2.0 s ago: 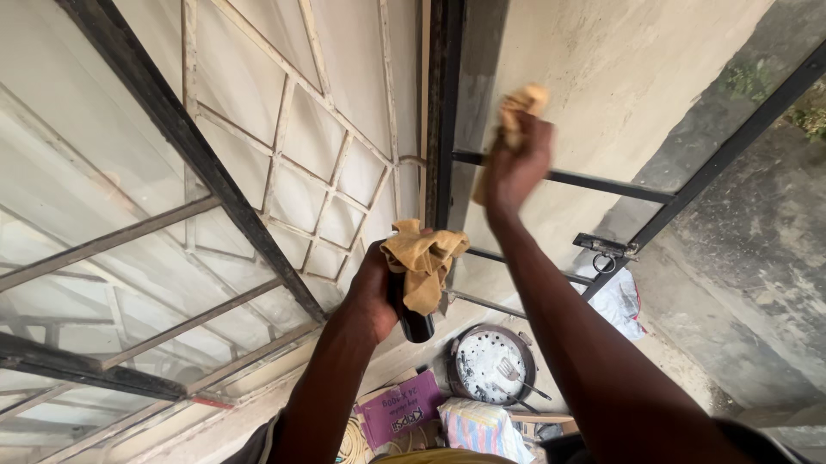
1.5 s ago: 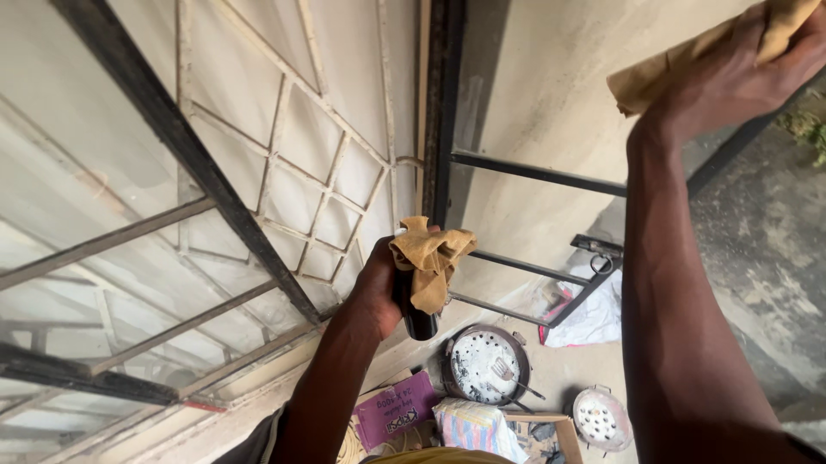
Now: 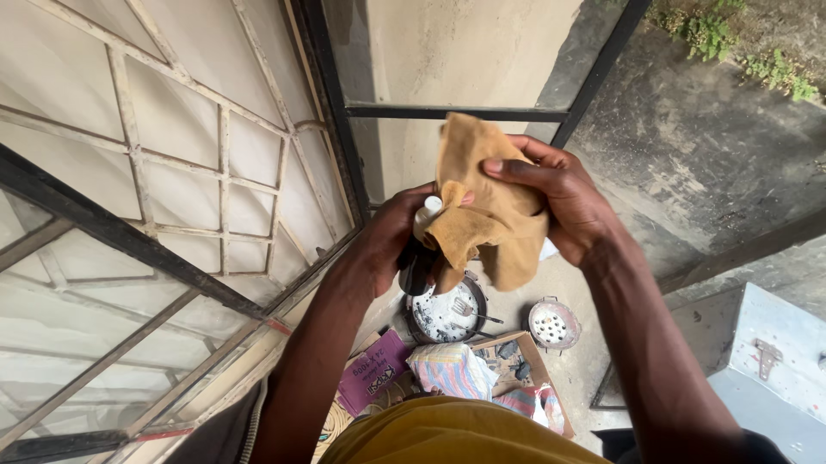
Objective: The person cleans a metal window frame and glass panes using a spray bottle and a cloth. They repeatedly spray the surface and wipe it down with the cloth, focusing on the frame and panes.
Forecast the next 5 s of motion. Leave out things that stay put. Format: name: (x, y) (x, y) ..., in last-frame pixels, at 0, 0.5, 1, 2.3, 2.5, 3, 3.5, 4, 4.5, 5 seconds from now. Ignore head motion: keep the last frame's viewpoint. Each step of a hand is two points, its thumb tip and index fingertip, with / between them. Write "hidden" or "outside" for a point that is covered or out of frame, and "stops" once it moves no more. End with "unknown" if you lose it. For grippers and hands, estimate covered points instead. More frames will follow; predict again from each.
tan cloth: (490, 174) (448, 215) (460, 194) (436, 205) (426, 199) (455, 208) (485, 226) (441, 303) (449, 247) (465, 225)
tan cloth: (458, 235) (423, 241) (387, 249) (337, 257) (339, 239) (361, 225) (405, 240) (373, 234) (376, 205) (410, 200)
black spray bottle with white nozzle: (419, 251) (386, 245) (353, 269) (384, 289) (386, 283) (382, 279) (376, 259) (415, 282) (430, 258) (416, 262)
left hand: (450, 187)/(472, 199) (402, 177)/(427, 183) (361, 209)/(388, 224) (338, 190)/(380, 184) (339, 190)/(381, 184) (386, 205)/(398, 219) (389, 196)/(420, 206) (384, 194)/(421, 198) (379, 177)/(413, 184) (402, 167)/(420, 168)
right hand: (498, 165)/(487, 150) (498, 205)/(461, 203) (489, 167)/(476, 164) (486, 158)/(433, 210) (478, 174)/(477, 126) (479, 182)/(468, 186) (494, 171)/(479, 181) (442, 216)/(425, 182) (447, 200)/(439, 163) (482, 182)/(457, 169)

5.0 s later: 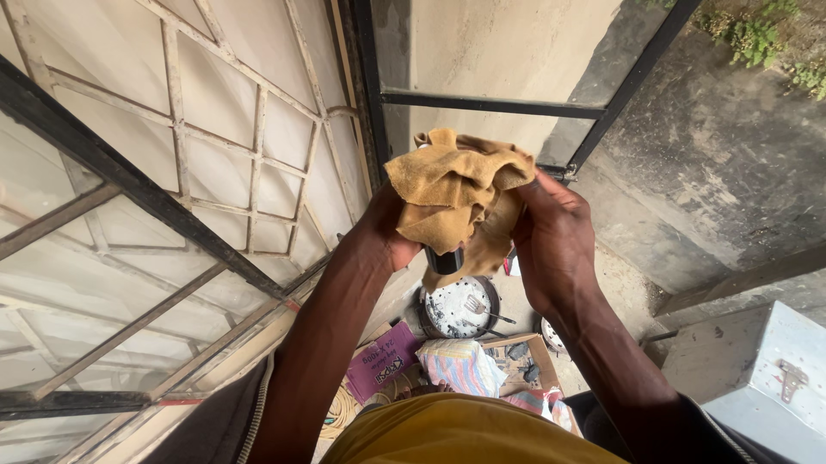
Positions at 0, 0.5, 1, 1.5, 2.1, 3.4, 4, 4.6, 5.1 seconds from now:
tan cloth: (497, 219) (515, 197) (577, 227) (515, 285) (484, 239) (488, 174) (477, 199) (464, 236) (512, 179)
tan cloth: (441, 191) (427, 207) (437, 232) (390, 186) (428, 257) (455, 294) (444, 287) (357, 243) (379, 232)
black spray bottle with white nozzle: (443, 254) (427, 259) (418, 265) (407, 274) (379, 204) (426, 259) (412, 257) (415, 299) (374, 279)
left hand: (435, 157)/(453, 159) (459, 174)/(475, 180) (515, 219)/(524, 219) (450, 209)/(441, 220) (454, 165)/(430, 187) (484, 218)/(451, 217) (459, 224)/(464, 228) (389, 205)/(418, 200) (394, 198)/(425, 186)
right hand: (520, 175)/(494, 161) (567, 141)/(537, 157) (585, 81)/(569, 83) (476, 245)/(425, 206) (469, 175)/(434, 167) (515, 149)/(497, 138) (492, 138)/(458, 151) (493, 155)/(447, 155) (521, 137)/(525, 128)

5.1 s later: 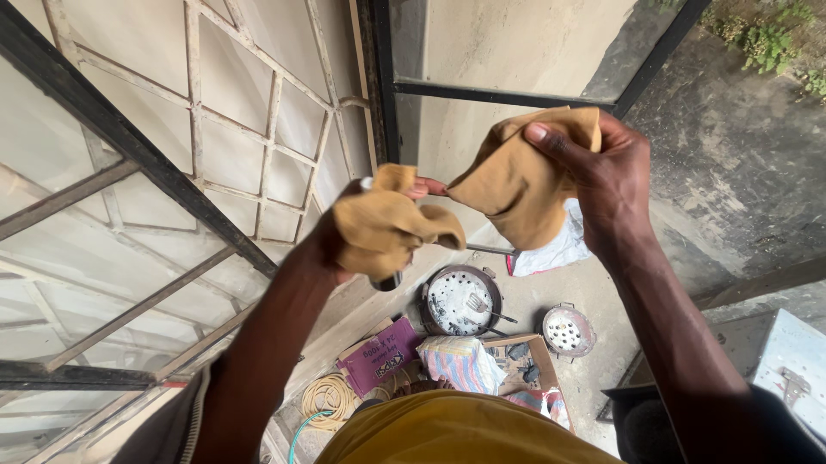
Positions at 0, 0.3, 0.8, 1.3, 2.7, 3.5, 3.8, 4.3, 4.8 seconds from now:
tan cloth: (527, 178) (534, 188) (539, 211) (524, 214) (559, 201) (531, 204) (551, 150) (536, 153) (519, 159)
tan cloth: (390, 226) (440, 237) (452, 233) (439, 235) (436, 251) (425, 246) (387, 251) (349, 256) (371, 254)
black spray bottle with white nozzle: (383, 273) (406, 223) (408, 228) (402, 199) (403, 228) (403, 283) (384, 301) (357, 306) (374, 305)
left hand: (406, 192)/(438, 182) (443, 193)/(471, 184) (444, 181)/(462, 194) (458, 156)/(449, 166) (460, 215)/(459, 202) (428, 218)/(443, 215) (390, 226)/(407, 225) (338, 232)/(366, 232) (361, 230)/(385, 231)
right hand: (538, 136)/(542, 126) (533, 143)/(540, 135) (564, 160)/(565, 156) (552, 201)/(541, 184) (589, 88)/(542, 117) (544, 187)/(545, 183) (571, 120)/(572, 118) (564, 123)/(564, 122) (548, 125)/(547, 125)

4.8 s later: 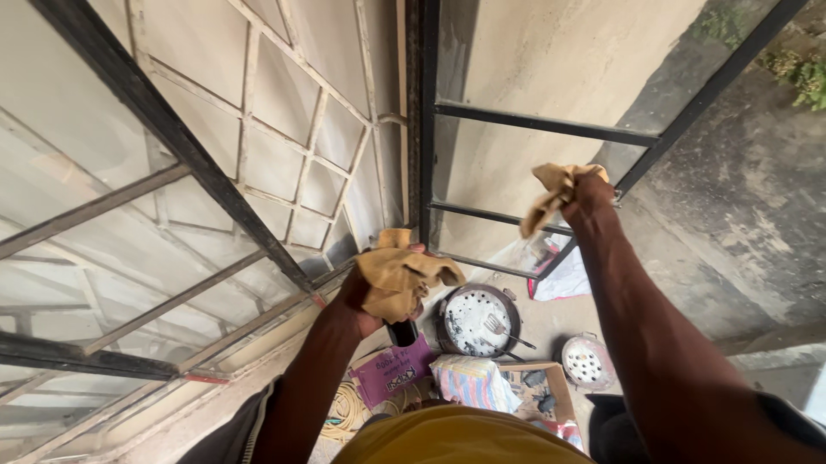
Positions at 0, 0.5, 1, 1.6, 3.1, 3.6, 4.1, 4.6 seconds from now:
tan cloth: (558, 191) (560, 191) (574, 186) (549, 164) (525, 176) (449, 176) (444, 154) (443, 175)
tan cloth: (403, 275) (405, 279) (414, 278) (388, 279) (376, 275) (361, 275) stops
black spray bottle with white nozzle: (400, 326) (404, 329) (411, 329) (391, 329) (379, 324) (371, 323) (365, 329) (362, 324)
left hand: (395, 250)/(419, 253) (403, 251)/(426, 253) (410, 249)/(434, 251) (387, 252)/(411, 250) (367, 253)/(387, 248) (356, 251)/(379, 252) (349, 257)/(369, 250) (340, 248)/(371, 245)
right hand: (592, 160)/(591, 159) (595, 166)/(593, 165) (616, 167)/(614, 166) (570, 153)/(571, 147) (537, 150)/(541, 148) (465, 155)/(457, 145) (458, 145)/(448, 135) (449, 159)/(453, 156)

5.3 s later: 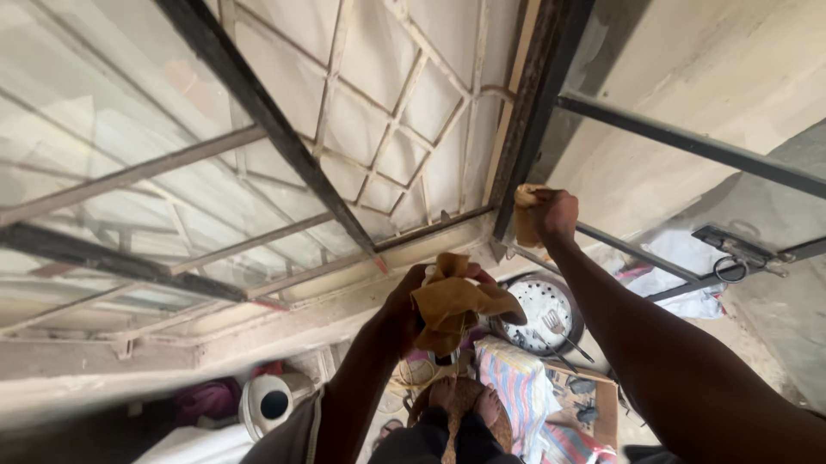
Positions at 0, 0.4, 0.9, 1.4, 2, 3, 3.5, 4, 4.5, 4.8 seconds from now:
tan cloth: (529, 214) (531, 198) (592, 186) (598, 201) (638, 200) (635, 264) (605, 290) (599, 239) (614, 254) (621, 258)
tan cloth: (457, 303) (467, 292) (479, 299) (505, 294) (512, 287) (539, 295) (537, 302) (538, 318) (533, 317) (544, 327)
black spray bottle with white nozzle: (436, 342) (439, 331) (449, 327) (470, 300) (476, 292) (500, 298) (498, 301) (499, 313) (495, 313) (506, 318)
left hand: (435, 257)/(474, 272) (468, 266)/(492, 276) (479, 256)/(506, 278) (518, 264)/(537, 279) (535, 258)/(547, 280) (545, 263)/(568, 281) (535, 266)/(562, 284) (550, 298)/(560, 310) (545, 296)/(556, 311) (550, 302)/(563, 317)
right hand: (530, 201)/(532, 185) (541, 189)/(539, 176) (628, 180)/(617, 173) (630, 198)/(627, 184) (678, 206)/(682, 196) (671, 258)/(670, 248) (648, 292)/(639, 275) (646, 242)/(642, 231) (658, 248)/(665, 248) (662, 249)/(673, 251)

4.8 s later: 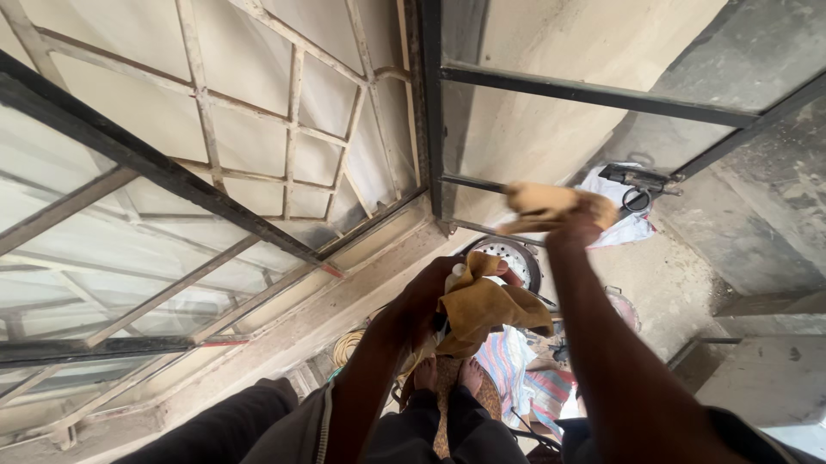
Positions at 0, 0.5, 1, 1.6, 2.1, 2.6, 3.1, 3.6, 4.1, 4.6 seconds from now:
tan cloth: (549, 209) (504, 207) (534, 186) (565, 270) (576, 329) (556, 303) (570, 290) (636, 180) (609, 168) (595, 172)
tan cloth: (484, 304) (487, 308) (454, 314) (514, 341) (464, 334) (416, 297) (430, 312) (414, 315) (404, 320) (386, 318)
black spray bottle with white nozzle: (447, 307) (447, 315) (414, 310) (474, 333) (471, 344) (467, 360) (453, 384) (438, 383) (431, 389) (414, 384)
left hand: (481, 280)/(500, 288) (480, 271)/(503, 282) (436, 278)/(467, 266) (492, 289)/(512, 293) (491, 276)/(521, 276) (448, 250)/(493, 248) (433, 283)/(463, 313) (410, 287)/(441, 309) (398, 291)/(435, 308) (379, 284)/(415, 299)
right hand: (580, 190)/(591, 189) (525, 182)/(527, 172) (584, 180)/(573, 163) (640, 243)/(605, 239) (667, 287)/(656, 233) (575, 341)/(564, 284) (629, 271)/(604, 259) (694, 172)/(685, 177) (656, 148)/(669, 160) (668, 149)/(670, 154)

